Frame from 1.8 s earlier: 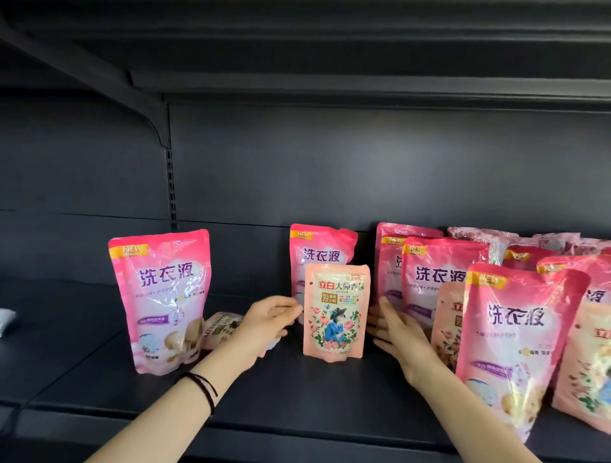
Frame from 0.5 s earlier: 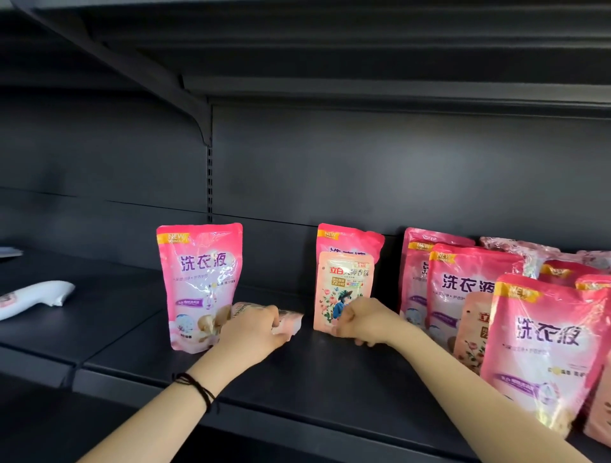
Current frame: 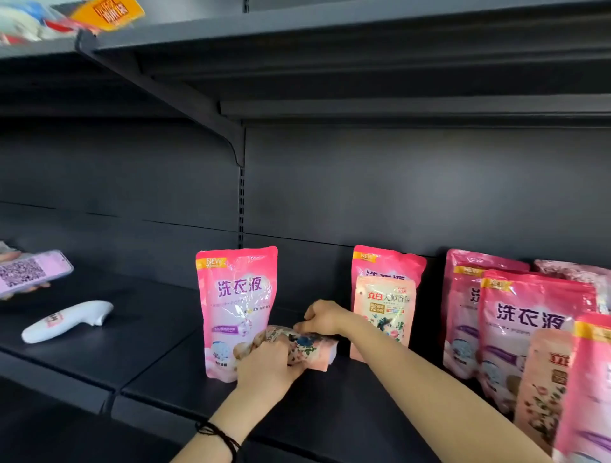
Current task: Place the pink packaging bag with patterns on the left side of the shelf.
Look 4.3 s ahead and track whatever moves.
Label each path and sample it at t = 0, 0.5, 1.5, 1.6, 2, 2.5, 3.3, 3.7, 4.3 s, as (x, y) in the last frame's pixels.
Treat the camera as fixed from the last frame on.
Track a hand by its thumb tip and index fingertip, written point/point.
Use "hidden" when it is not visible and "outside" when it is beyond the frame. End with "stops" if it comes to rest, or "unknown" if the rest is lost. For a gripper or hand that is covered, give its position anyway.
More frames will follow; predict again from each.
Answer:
small peach floral detergent pouch: (300, 347) (302, 345) (335, 340) (343, 339) (390, 342) (381, 339) (390, 337) stops
left hand: (307, 347)/(296, 325) (303, 349)/(288, 339) (314, 333)/(313, 329) (321, 333)/(322, 327) (365, 335)/(367, 330) (361, 333)/(354, 325) (250, 333)/(237, 340) (213, 309)/(214, 309) (213, 313)/(220, 332)
right hand: (293, 326)/(309, 329) (315, 325)/(315, 327) (359, 338)/(353, 338) (367, 338)/(362, 340) (415, 346)/(410, 343) (407, 350)/(408, 352) (287, 365)/(304, 367) (277, 304)/(284, 297) (285, 317)/(271, 320)

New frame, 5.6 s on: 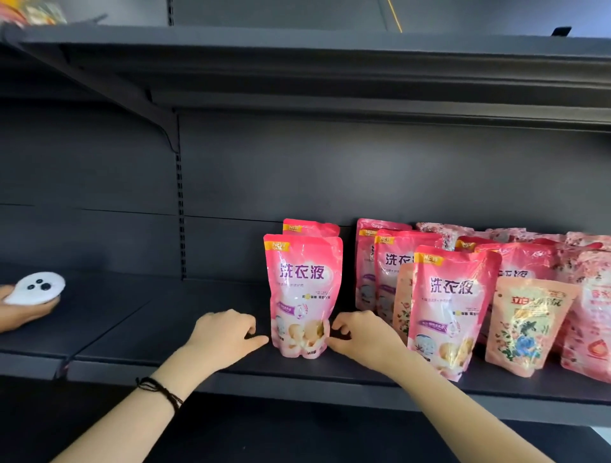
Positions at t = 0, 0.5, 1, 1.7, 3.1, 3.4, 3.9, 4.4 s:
bright pink baby detergent pouch: hidden outside outside outside outside outside (570, 324) (520, 316)
left hand: (269, 331)/(256, 328) (325, 377)/(304, 359) (481, 411)/(441, 386) outside outside outside (581, 344)/(558, 318) (545, 330)/(493, 313)
right hand: (325, 337)/(332, 329) (365, 377)/(377, 357) (553, 429)/(558, 404) outside outside outside (592, 337)/(580, 315) (537, 328)/(523, 314)

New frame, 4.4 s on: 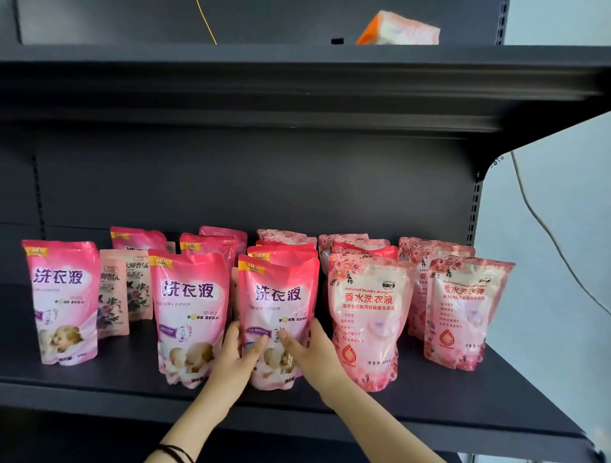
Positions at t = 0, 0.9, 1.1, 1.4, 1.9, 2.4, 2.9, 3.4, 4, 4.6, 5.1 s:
pale pink floral detergent pouch: (368, 321) (368, 321) (368, 322) (379, 322) (475, 330) (480, 319) (462, 310) (469, 310) stops
pale pink floral detergent pouch: hidden hidden hidden hidden (382, 305) (382, 305) (382, 305) (382, 305) (374, 307) (399, 311) (471, 338)
left hand: (275, 333)/(257, 318) (355, 335)/(332, 328) (348, 316)/(341, 315) (355, 317)/(353, 316) (450, 330)/(446, 324) (466, 330)/(434, 305) (446, 319)/(425, 301) (421, 358)/(404, 344) (349, 315)/(333, 307) (359, 305)/(362, 306) (429, 330)/(433, 334)
right hand: (279, 332)/(290, 319) (390, 356)/(412, 355) (392, 324)/(400, 324) (413, 317)/(403, 322) (499, 332)/(489, 336) (484, 331)/(483, 320) (464, 323)/(463, 314) (480, 372)/(496, 359) (387, 334)/(404, 319) (434, 311)/(423, 315) (505, 345)/(494, 344)

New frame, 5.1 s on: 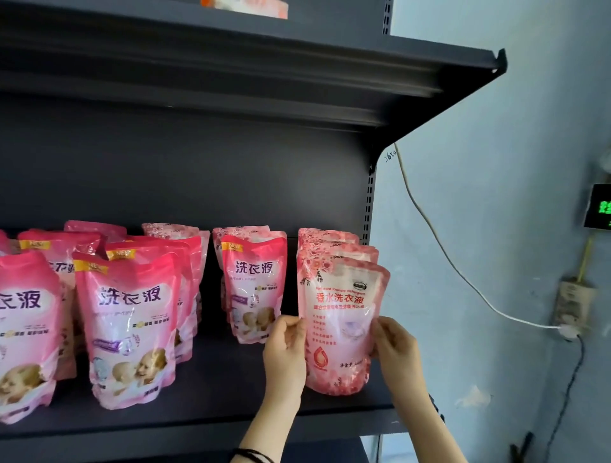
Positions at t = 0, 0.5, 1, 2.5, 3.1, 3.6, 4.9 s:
pale pink floral detergent pouch: (253, 234) (253, 234) (253, 234) (259, 236) (245, 180) (231, 246) (224, 311)
bright pink baby detergent pouch: (255, 289) (255, 289) (255, 289) (255, 289) (255, 289) (255, 289) (274, 246)
left hand: (304, 321)/(307, 324) (334, 354)/(317, 331) (303, 356)/(301, 344) (238, 232)/(237, 232) (226, 122)/(234, 122) (222, 165)/(228, 169) (230, 248)/(234, 244)
right hand: (374, 327)/(363, 328) (384, 355)/(371, 349) (394, 337)/(393, 337) (273, 238)/(284, 237) (278, 127)/(277, 128) (271, 174)/(269, 176) (277, 247)/(279, 245)

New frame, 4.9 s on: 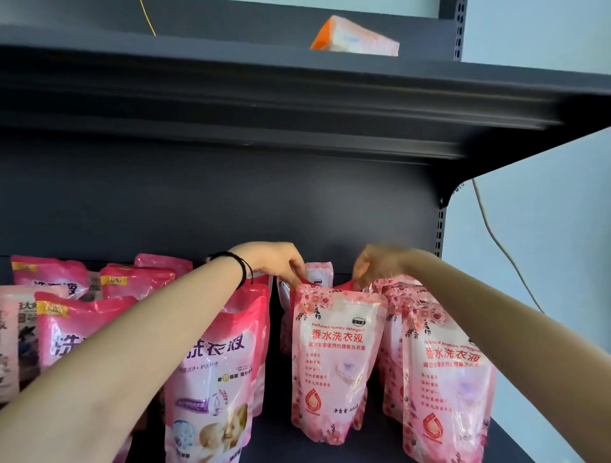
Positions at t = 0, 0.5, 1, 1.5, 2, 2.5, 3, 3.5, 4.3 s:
pale pink floral detergent pouch: (334, 363) (334, 363) (334, 363) (334, 363) (334, 363) (325, 302) (316, 301) (311, 326) (311, 326)
bright pink baby detergent pouch: (342, 286) (328, 258) (344, 263) (333, 390) (331, 392) (331, 392) (331, 392) (331, 392) (255, 402)
left hand: (303, 290)/(306, 286) (305, 209)/(304, 210) (305, 165)/(306, 179) (299, 307)/(301, 313) (331, 263)/(328, 254) (307, 258)/(305, 254) (277, 264)/(286, 269) (266, 314)/(275, 296) outside/(204, 404)
right hand: (353, 291)/(353, 287) (356, 212)/(359, 211) (378, 167)/(377, 173) (374, 315)/(370, 323) (360, 281)/(360, 276) (343, 266)/(348, 258) (336, 277)/(348, 282) (376, 287)/(369, 272) (247, 446)/(258, 426)

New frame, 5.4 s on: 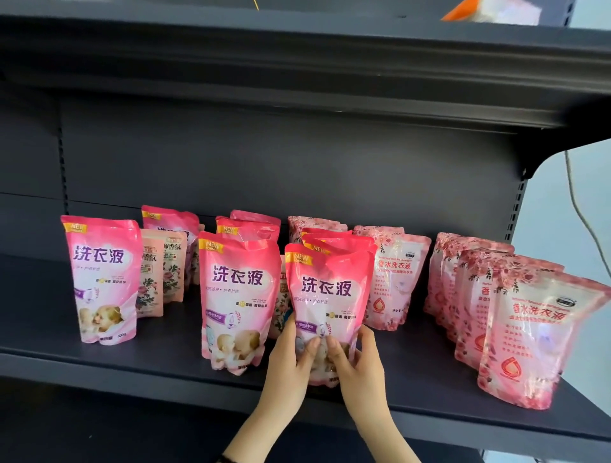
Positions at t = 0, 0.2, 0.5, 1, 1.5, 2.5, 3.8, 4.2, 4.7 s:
bright pink baby detergent pouch: (327, 313) (328, 316) (322, 316) (216, 319) (167, 301) (180, 290) (164, 280) stops
left hand: (318, 337)/(304, 308) (320, 342)/(307, 318) (313, 344)/(303, 319) (173, 358)/(168, 328) (137, 325)/(140, 299) (154, 344)/(145, 299) (324, 221)/(312, 217) (304, 216)/(294, 215) (299, 224)/(292, 220)
right hand: (327, 341)/(338, 328) (331, 344)/(339, 336) (324, 346)/(335, 340) (192, 356)/(207, 353) (151, 324)/(160, 320) (160, 342)/(177, 324) (340, 217)/(344, 215) (339, 211)/(345, 212) (338, 230)/(348, 229)

